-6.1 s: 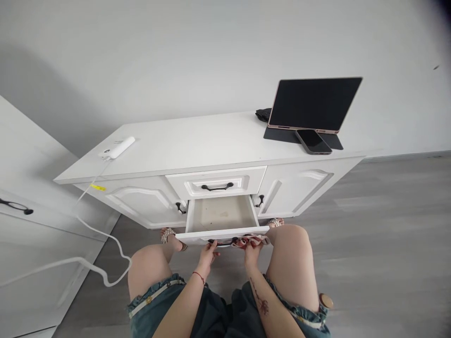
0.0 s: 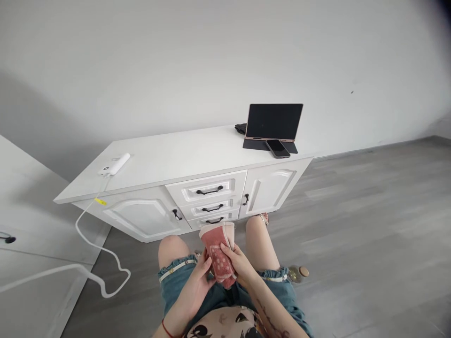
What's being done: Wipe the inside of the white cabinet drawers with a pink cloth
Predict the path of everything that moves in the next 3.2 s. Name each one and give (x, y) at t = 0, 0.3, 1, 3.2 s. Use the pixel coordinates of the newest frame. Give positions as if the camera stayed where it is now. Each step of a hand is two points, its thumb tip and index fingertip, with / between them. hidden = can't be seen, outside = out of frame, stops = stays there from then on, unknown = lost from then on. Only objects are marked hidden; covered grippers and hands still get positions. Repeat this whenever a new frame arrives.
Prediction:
pink cloth: (219, 252) (211, 250) (219, 225) (246, 217)
white drawer with black handle: (209, 188) (209, 188) (209, 188) (208, 231)
left hand: (210, 256)/(211, 246) (211, 252)/(212, 248) (224, 243)/(222, 226) (215, 237)/(211, 244)
right hand: (221, 243)/(218, 242) (211, 242)/(209, 235) (219, 230)/(218, 222) (243, 206)/(241, 207)

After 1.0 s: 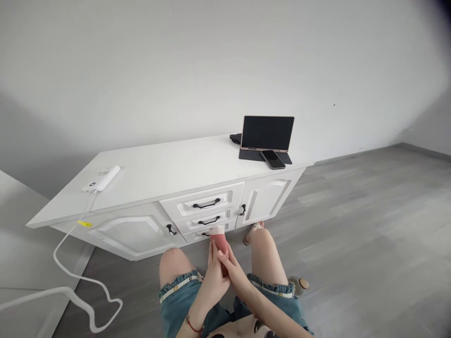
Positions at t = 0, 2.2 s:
pink cloth: (220, 245) (249, 238)
white drawer with black handle: (205, 201) (208, 252)
left hand: (226, 265)/(223, 245) (215, 258)/(211, 266)
right hand: (220, 251)/(218, 240) (246, 227)/(243, 226)

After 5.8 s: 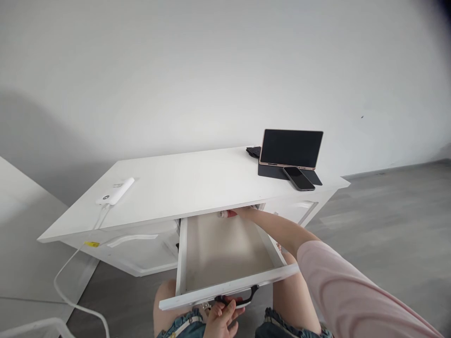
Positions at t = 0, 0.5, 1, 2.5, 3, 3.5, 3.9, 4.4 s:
pink cloth: hidden (235, 235) (250, 265) (227, 291) (190, 303) (248, 292) (276, 282) (262, 289)
white drawer with black handle: (231, 287) (234, 289) (236, 296) (238, 300) (242, 307) (236, 297) stops
left hand: (233, 300)/(224, 313) (231, 301)/(226, 312) (234, 303)/(226, 311) (237, 302)/(235, 303) (219, 307)/(221, 284) (236, 303)/(232, 308) (235, 300)/(234, 302) (237, 300)/(236, 301)

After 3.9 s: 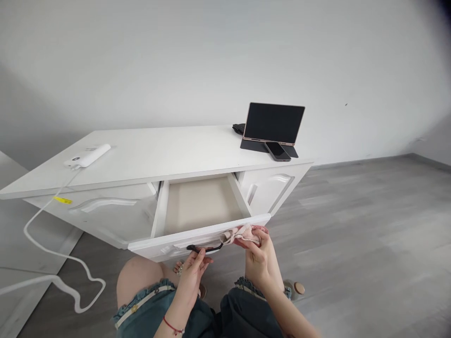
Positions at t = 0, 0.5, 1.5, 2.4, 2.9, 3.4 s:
pink cloth: (243, 235) (232, 245) (180, 242) (284, 236) (263, 250) (254, 249)
white drawer with black handle: (202, 240) (203, 239) (205, 236) (204, 222) (202, 196) (201, 188)
left hand: (204, 249)/(204, 253) (205, 248)/(205, 251) (183, 281)/(182, 279) (202, 230)/(203, 232) (200, 202)/(198, 204) (198, 192)/(197, 195)
right hand: (250, 243)/(238, 240) (228, 250)/(237, 242) (183, 243)/(179, 238) (281, 230)/(267, 222) (265, 250)/(266, 247) (256, 249)/(253, 246)

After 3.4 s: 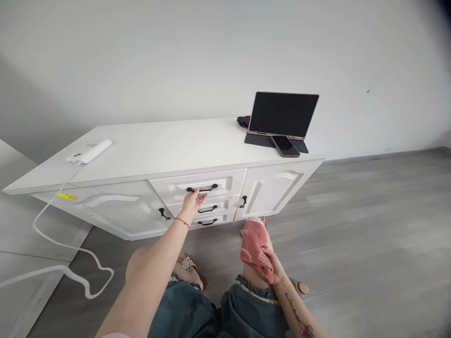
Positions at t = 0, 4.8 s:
pink cloth: (256, 249) (188, 241)
white drawer with black handle: (208, 207) (208, 255)
left hand: (199, 189)/(197, 192) (208, 256)/(208, 255)
right hand: (258, 249)/(255, 246) (197, 247)/(186, 241)

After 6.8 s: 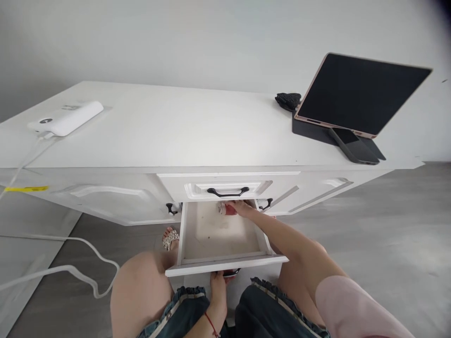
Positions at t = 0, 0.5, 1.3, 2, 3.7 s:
pink cloth: (226, 223) (232, 204) (244, 249) (258, 256) (253, 264)
left hand: (224, 265)/(222, 265) (223, 264)/(221, 266) (223, 267)/(224, 268) (223, 266)/(225, 267) (229, 276)/(225, 272)

